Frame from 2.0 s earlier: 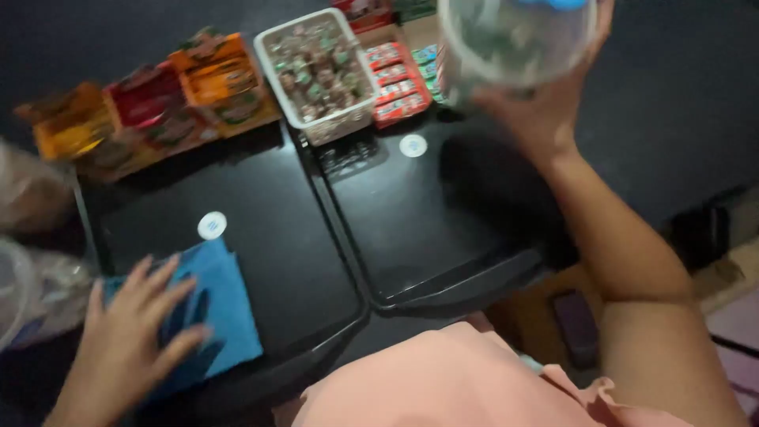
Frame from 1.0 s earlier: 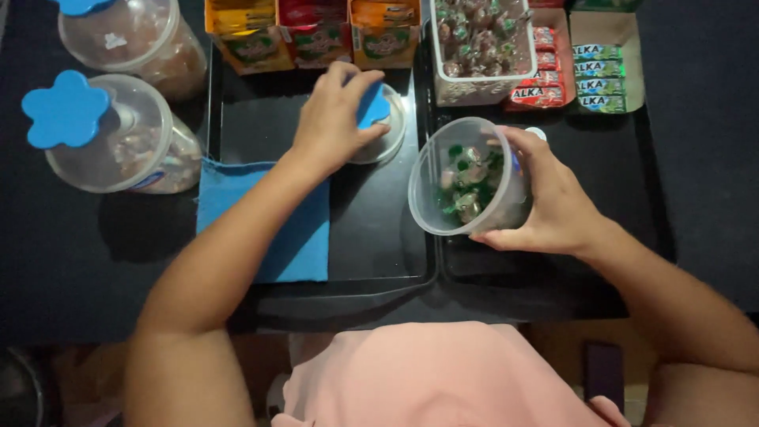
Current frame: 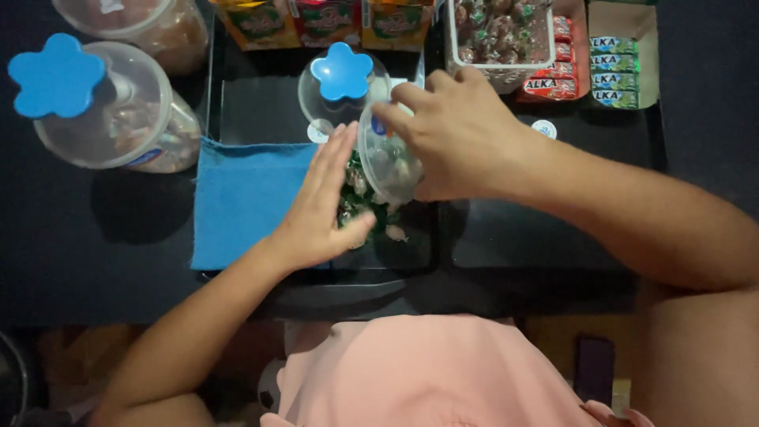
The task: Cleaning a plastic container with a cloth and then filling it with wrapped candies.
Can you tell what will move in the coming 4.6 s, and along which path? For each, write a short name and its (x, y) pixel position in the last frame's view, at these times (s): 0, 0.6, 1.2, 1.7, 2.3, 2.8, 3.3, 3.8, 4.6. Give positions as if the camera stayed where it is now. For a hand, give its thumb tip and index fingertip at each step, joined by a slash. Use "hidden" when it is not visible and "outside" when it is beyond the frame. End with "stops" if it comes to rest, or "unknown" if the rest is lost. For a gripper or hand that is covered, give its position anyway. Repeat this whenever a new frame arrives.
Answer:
clear plastic container: (401, 152) (424, 122) (452, 158) (461, 187) (409, 130) (434, 148) (457, 163) (399, 101) (422, 95)
blue cloth: (255, 202) (255, 202) (255, 131) (393, 97) (611, 102) (463, 145) (510, 100) (475, 131) (490, 139)
left hand: (371, 215)/(357, 132) (289, 180)/(295, 125) (235, 133)/(220, 112) (377, 116)/(329, 45) (407, 193)/(417, 160) (439, 206)/(446, 169) (412, 177)/(447, 138) (401, 180)/(388, 95) (397, 130)/(391, 60)
right hand: (416, 192)/(376, 103) (436, 176)/(396, 64) (492, 167)/(450, 103) (538, 185)/(442, 141) (652, 120)/(687, 89) (458, 237)/(438, 180) (548, 133)/(502, 128) (439, 222)/(484, 159) (486, 173)/(493, 90)

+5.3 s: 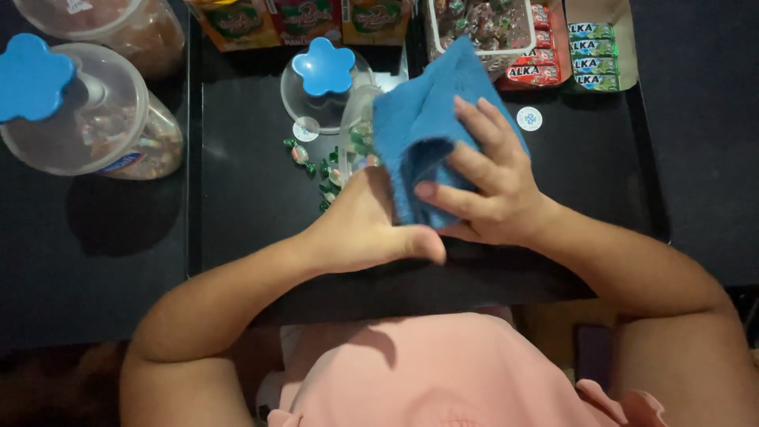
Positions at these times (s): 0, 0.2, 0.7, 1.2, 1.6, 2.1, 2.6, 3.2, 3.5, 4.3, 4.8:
clear plastic container: (362, 128) (422, 159) (419, 89) (455, 90) (449, 134) (460, 158) (465, 169) (456, 159) (456, 173) (451, 176) (469, 163)
blue cloth: (436, 133) (482, 117) (479, 187) (516, 121) (483, 132) (458, 154) (468, 173) (473, 156) (458, 173) (440, 187) (473, 165)
left hand: (442, 250)/(452, 164) (449, 247)/(442, 124) (313, 100)/(331, 66) (370, 107)/(359, 62) (429, 175)/(400, 62) (412, 186)/(389, 62) (439, 204)/(412, 90) (422, 228)/(432, 144) (424, 203)/(424, 95) (418, 157)/(414, 115) (430, 226)/(436, 106)
right hand: (435, 238)/(418, 191) (489, 215)/(517, 153) (479, 127)/(473, 138) (531, 98)/(498, 64) (517, 107)/(457, 83) (441, 184)/(397, 132) (465, 273)/(424, 218) (494, 203)/(469, 157) (471, 236)/(444, 209) (450, 248)/(465, 230) (480, 250)/(444, 219)

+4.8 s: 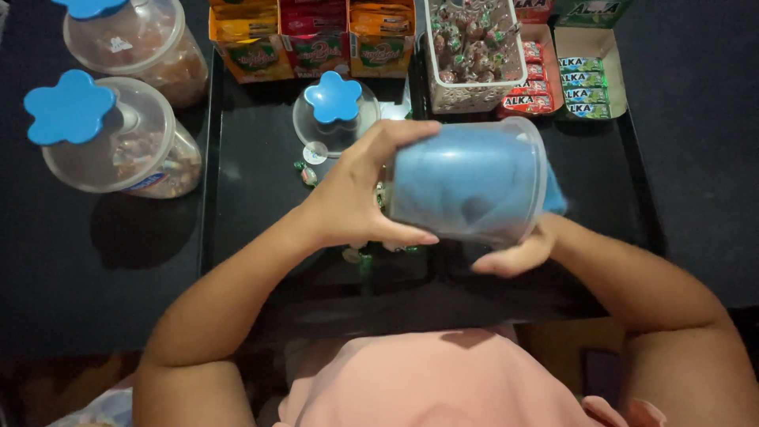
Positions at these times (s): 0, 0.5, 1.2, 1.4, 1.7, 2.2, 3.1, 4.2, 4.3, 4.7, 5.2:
clear plastic container: (467, 181) (432, 164) (414, 218) (424, 202) (414, 206) (432, 200) (373, 113) (461, 173) (455, 168) (437, 138) (450, 171)
blue cloth: (472, 184) (440, 191) (487, 178) (492, 194) (521, 153) (464, 146) (457, 143) (507, 87) (530, 121) (478, 136) (477, 167)
left hand: (431, 239)/(435, 130) (405, 143)/(405, 96) (427, 239)/(440, 168) (446, 236)/(428, 150) (426, 231)/(433, 144) (415, 157)/(416, 161) (434, 209)/(411, 142) (382, 130)/(415, 134) (388, 126)/(418, 133) (395, 217)/(379, 70) (433, 191)/(418, 104)
right hand: (480, 264)/(446, 235) (444, 219)/(433, 178) (463, 208)/(475, 185) (505, 216)/(513, 204) (566, 182)/(576, 126) (494, 239)/(441, 135) (449, 246)/(421, 168) (502, 134)/(489, 104) (513, 125)/(500, 94) (548, 103)/(544, 57) (569, 133)/(455, 120)

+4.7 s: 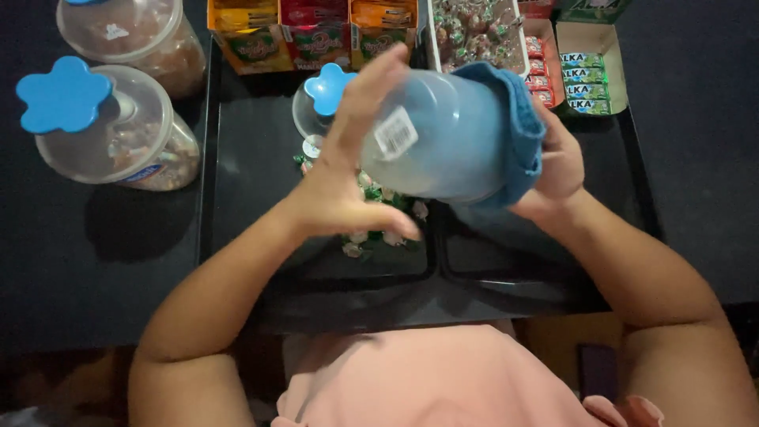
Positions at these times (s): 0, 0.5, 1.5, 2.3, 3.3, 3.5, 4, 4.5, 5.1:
clear plastic container: (439, 135) (452, 169) (463, 181) (493, 200) (460, 190) (449, 144) (580, 132) (573, 152) (573, 152)
blue cloth: (480, 134) (479, 166) (465, 185) (503, 196) (446, 179) (460, 146) (560, 139) (570, 165) (570, 165)
left hand: (397, 217)/(382, 66) (435, 190)/(420, 101) (430, 172)/(416, 113) (433, 239)/(445, 125) (428, 187)/(421, 137) (389, 124)/(419, 123) (343, 186)/(331, 118) (232, 218)/(251, 196) (221, 217)/(242, 179)
right hand: (551, 101)/(548, 55) (574, 133)/(457, 118) (497, 112)/(436, 115) (499, 211)/(464, 197) (472, 165)/(437, 145) (509, 156)/(488, 119) (541, 196)/(540, 153) (430, 260)/(433, 184) (435, 284)/(432, 195)

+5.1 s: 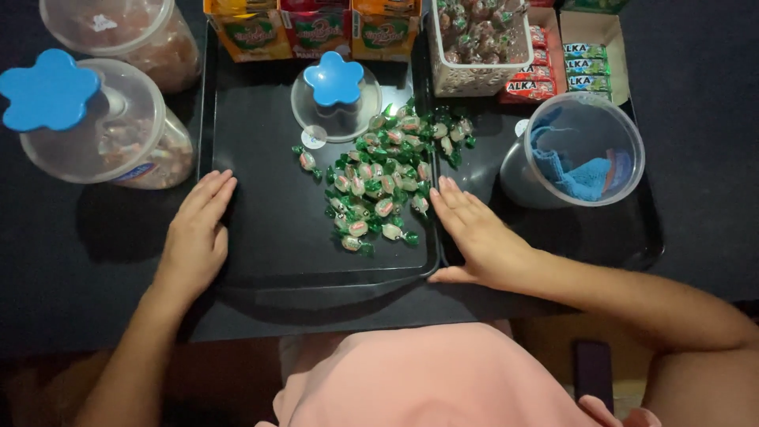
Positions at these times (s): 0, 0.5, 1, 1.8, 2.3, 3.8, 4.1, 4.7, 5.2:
clear plastic container: (574, 153) (580, 147) (440, 157) (372, 133) (506, 130) (414, 197) stops
blue cloth: (572, 166) (568, 150) (441, 157) (615, 124) (600, 172) stops
green-wrapped candy: hidden hidden hidden hidden hidden (425, 155) (409, 230) stops
green-wrapped candy: hidden hidden hidden hidden hidden hidden hidden (409, 173) (410, 218)
left hand: (215, 217)/(237, 178) (326, 220)/(353, 188) (430, 225)/(401, 137) (354, 180)/(317, 112) (453, 204)/(434, 124) (425, 158)/(432, 148) (388, 155)/(384, 149) (405, 169)/(411, 164) (347, 150)/(346, 160)
right hand: (434, 285)/(431, 194) (550, 208)/(578, 192) (477, 197)/(434, 144) (612, 195)/(607, 143) (523, 216)/(573, 69) (433, 261)/(455, 134) (432, 260)/(450, 134) stops

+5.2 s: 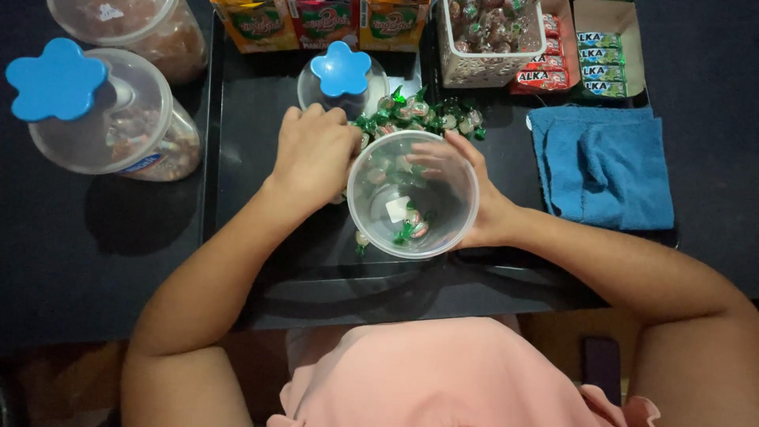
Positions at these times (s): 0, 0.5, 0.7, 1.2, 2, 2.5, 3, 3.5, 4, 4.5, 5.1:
left hand: (349, 147)/(348, 157) (390, 149)/(382, 148) (355, 138)/(348, 130) (381, 122)/(388, 106) (342, 154)/(348, 153) (390, 139)/(402, 109) (374, 153)/(367, 153) (402, 136)/(413, 126) (360, 102)/(356, 115) (379, 146)/(380, 124) (328, 154)/(336, 149)

